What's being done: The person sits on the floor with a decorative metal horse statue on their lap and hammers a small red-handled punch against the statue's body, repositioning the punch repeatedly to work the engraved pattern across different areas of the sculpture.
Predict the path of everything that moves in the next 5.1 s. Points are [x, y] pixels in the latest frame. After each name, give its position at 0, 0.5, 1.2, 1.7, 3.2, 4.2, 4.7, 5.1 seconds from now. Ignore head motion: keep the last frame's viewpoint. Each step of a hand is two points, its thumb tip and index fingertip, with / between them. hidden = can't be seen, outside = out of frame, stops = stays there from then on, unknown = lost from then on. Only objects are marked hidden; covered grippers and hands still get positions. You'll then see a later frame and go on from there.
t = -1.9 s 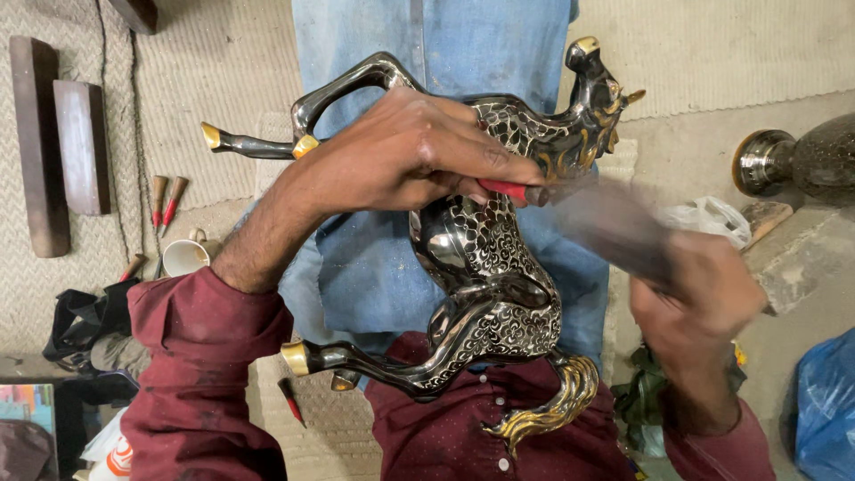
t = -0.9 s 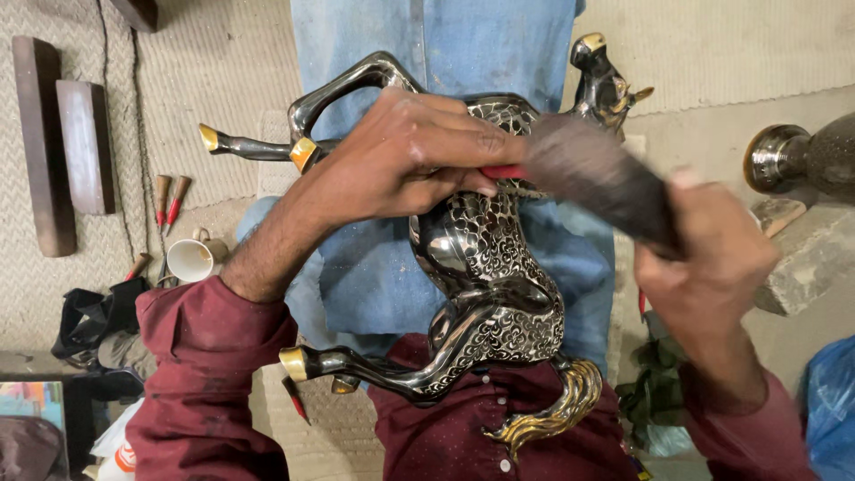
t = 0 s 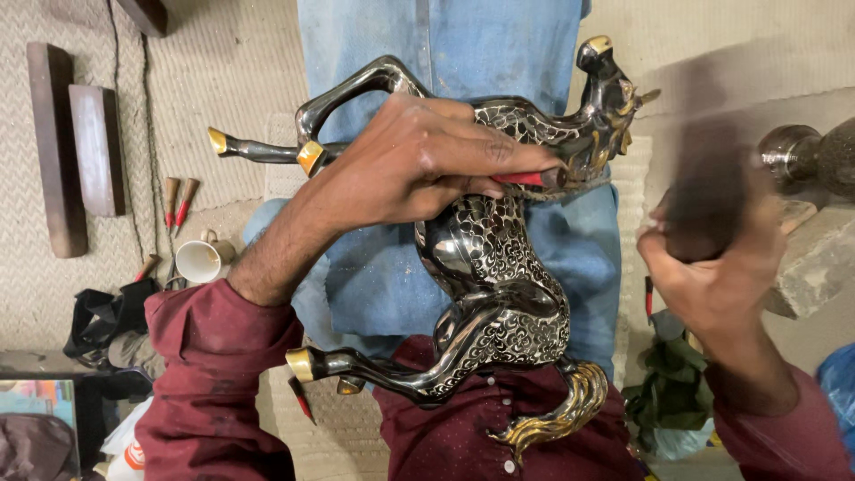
small red-handled punch: [516, 179] [511, 182] [494, 170] [504, 191] [504, 165] [510, 169] [501, 147] [510, 165]
dark wooden mallet stick: [708, 167] [660, 197] [765, 180] [697, 181] [742, 152] [645, 168] [681, 178] [694, 204]
left hand: [479, 187]/[541, 154] [462, 186]/[529, 163] [492, 196]/[524, 149] [480, 201]/[524, 175] [500, 189]/[532, 136] [500, 187]/[541, 146] [499, 173]/[526, 122] [505, 193]/[539, 136]
right hand: [648, 219]/[741, 155] [655, 224]/[681, 188] [663, 239]/[769, 199] [627, 228]/[673, 183] [645, 215]/[748, 150] [628, 219]/[671, 166] [632, 247]/[695, 194] [610, 255]/[682, 227]

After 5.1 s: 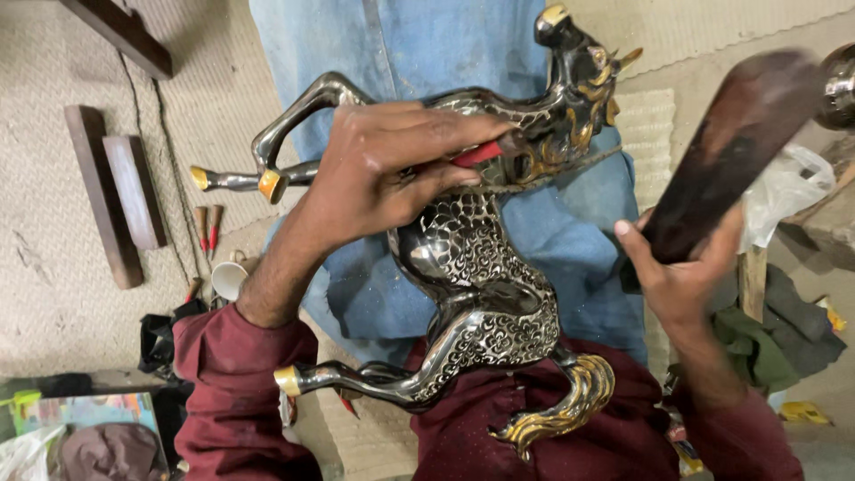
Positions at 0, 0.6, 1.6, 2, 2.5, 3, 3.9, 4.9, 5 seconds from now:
small red-handled punch: [474, 156] [479, 164] [474, 147] [478, 140] [482, 141] [484, 145] [473, 129] [495, 160] [495, 162]
dark wooden mallet stick: [721, 158] [756, 118] [773, 179] [599, 112] [716, 81] [659, 131] [708, 159] [647, 157] [628, 159]
left hand: [478, 185]/[497, 122] [479, 191]/[504, 136] [478, 171]/[485, 110] [480, 169]/[492, 104] [477, 163]/[501, 101] [476, 171]/[497, 107] [480, 161]/[492, 92] [489, 191]/[524, 131] [486, 193]/[522, 135]
right hand: [629, 226]/[711, 185] [652, 199]/[698, 175] [676, 181]/[733, 117] [647, 179]/[699, 93] [632, 171]/[707, 70] [631, 179]/[662, 104] [614, 211]/[671, 171] [615, 216]/[645, 155] [613, 217]/[643, 177]

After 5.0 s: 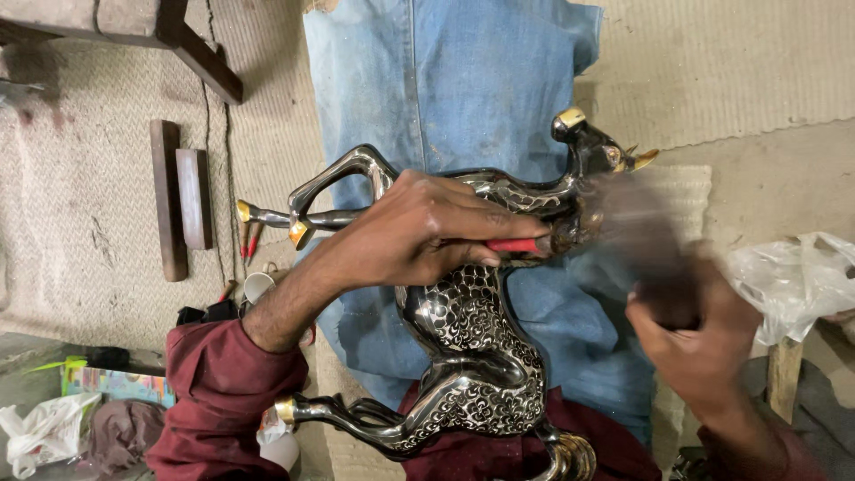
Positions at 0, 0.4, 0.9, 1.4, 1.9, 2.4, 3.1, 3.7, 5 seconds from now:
small red-handled punch: [508, 244] [504, 215] [503, 226] [510, 223] [508, 224] [512, 226] [512, 213] [515, 225] [518, 225]
dark wooden mallet stick: [648, 247] [722, 221] [626, 230] [730, 190] [612, 230] [651, 219] [651, 219] [701, 232] [614, 235]
left hand: [496, 270]/[535, 224] [503, 244]/[526, 188] [504, 255]/[535, 202] [503, 246]/[539, 196] [504, 248]/[539, 196] [507, 256]/[538, 205] [509, 245]/[539, 192] [508, 249]/[544, 202] [511, 246]/[550, 196]
right hand: [627, 301]/[661, 269] [654, 280]/[720, 235] [640, 280]/[662, 257] [635, 264]/[670, 238] [630, 267]/[674, 211] [626, 271]/[658, 241] [627, 284]/[670, 224] [650, 278]/[694, 223] [628, 282]/[664, 223]

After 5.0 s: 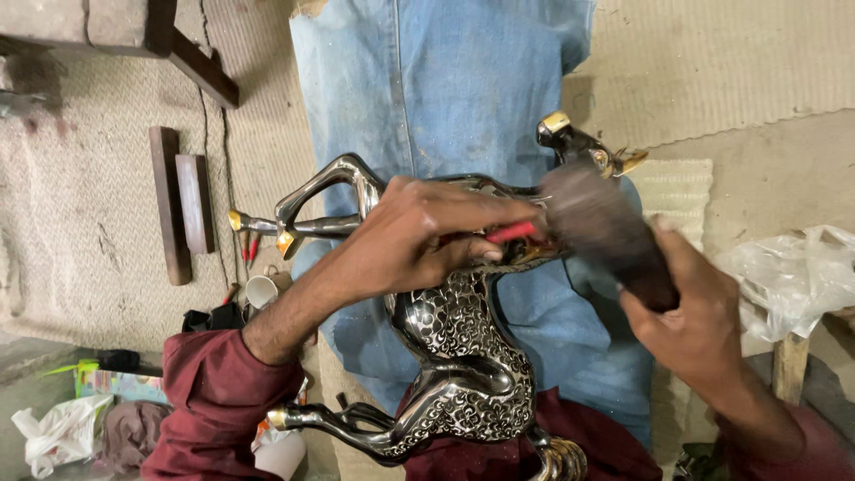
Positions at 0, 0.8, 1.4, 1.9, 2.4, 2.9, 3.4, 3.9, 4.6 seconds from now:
small red-handled punch: [506, 232] [510, 232] [486, 204] [561, 246] [564, 267] [563, 268] [561, 269] [561, 269] [560, 254]
dark wooden mallet stick: [609, 237] [693, 212] [677, 244] [770, 300] [796, 395] [672, 271] [733, 271] [642, 282] [644, 269]
left hand: [500, 254]/[536, 204] [504, 260]/[537, 207] [493, 230]/[515, 192] [540, 272]/[599, 220] [548, 290]/[608, 253] [547, 291]/[607, 260] [543, 291]/[604, 262] [544, 292]/[604, 259] [545, 278]/[601, 237]
right hand: [624, 284]/[659, 224] [630, 283]/[658, 234] [644, 300]/[687, 255] [644, 332]/[702, 304] [682, 360]/[801, 362] [625, 322]/[684, 297] [636, 318]/[664, 303] [639, 323]/[675, 292] [631, 320]/[689, 274]

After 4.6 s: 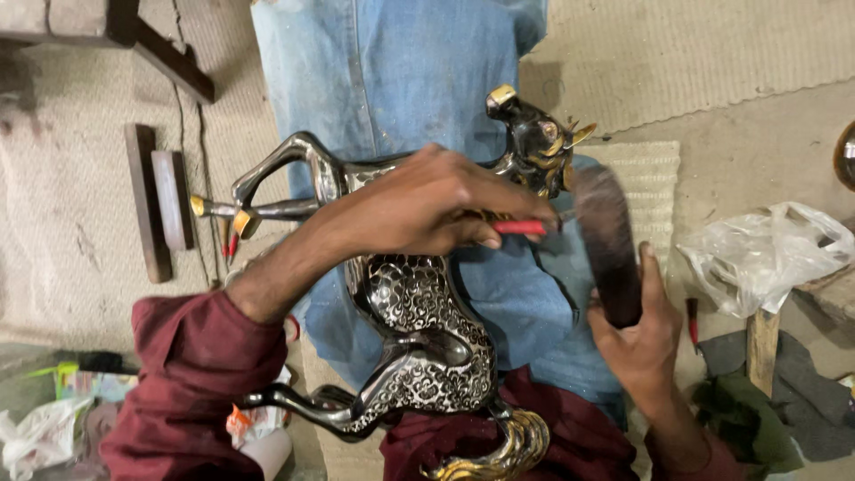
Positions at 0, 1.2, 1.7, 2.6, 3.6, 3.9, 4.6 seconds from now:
small red-handled punch: [516, 227] [507, 235] [507, 237] [513, 224] [497, 221] stops
dark wooden mallet stick: [609, 247] [604, 249] [705, 243] [732, 295] [647, 227] [670, 212] [589, 227]
left hand: [502, 251]/[553, 208] [486, 262]/[541, 223] [490, 262]/[544, 225] [498, 251]/[546, 205] [481, 251]/[531, 204] stops
right hand: [600, 299]/[651, 249] [597, 285]/[627, 261] [599, 284]/[615, 273] [630, 274]/[761, 255] [588, 279]/[646, 243] [598, 275]/[633, 238] [609, 274]/[651, 246]

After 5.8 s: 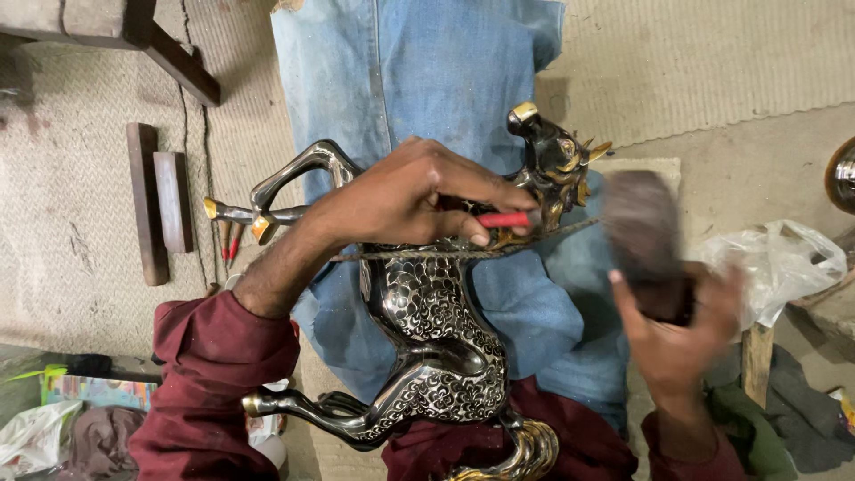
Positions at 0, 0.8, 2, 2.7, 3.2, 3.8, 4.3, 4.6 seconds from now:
small red-handled punch: [501, 220] [503, 224] [498, 224] [444, 179] [463, 205] [461, 208] stops
dark wooden mallet stick: [647, 247] [596, 226] [587, 239] [639, 255] [587, 236] [550, 227] [607, 211] [547, 232]
left hand: [487, 247]/[535, 202] [488, 248]/[538, 205] [486, 246]/[533, 212] [440, 214]/[459, 150] [453, 232]/[492, 179] [451, 235]/[488, 188] [451, 238]/[489, 195] [451, 240]/[488, 196]
right hand: [622, 281]/[719, 258] [608, 273]/[654, 227] [619, 276]/[646, 242] [572, 290]/[596, 286] [581, 281]/[625, 262] [577, 273]/[610, 216] stops

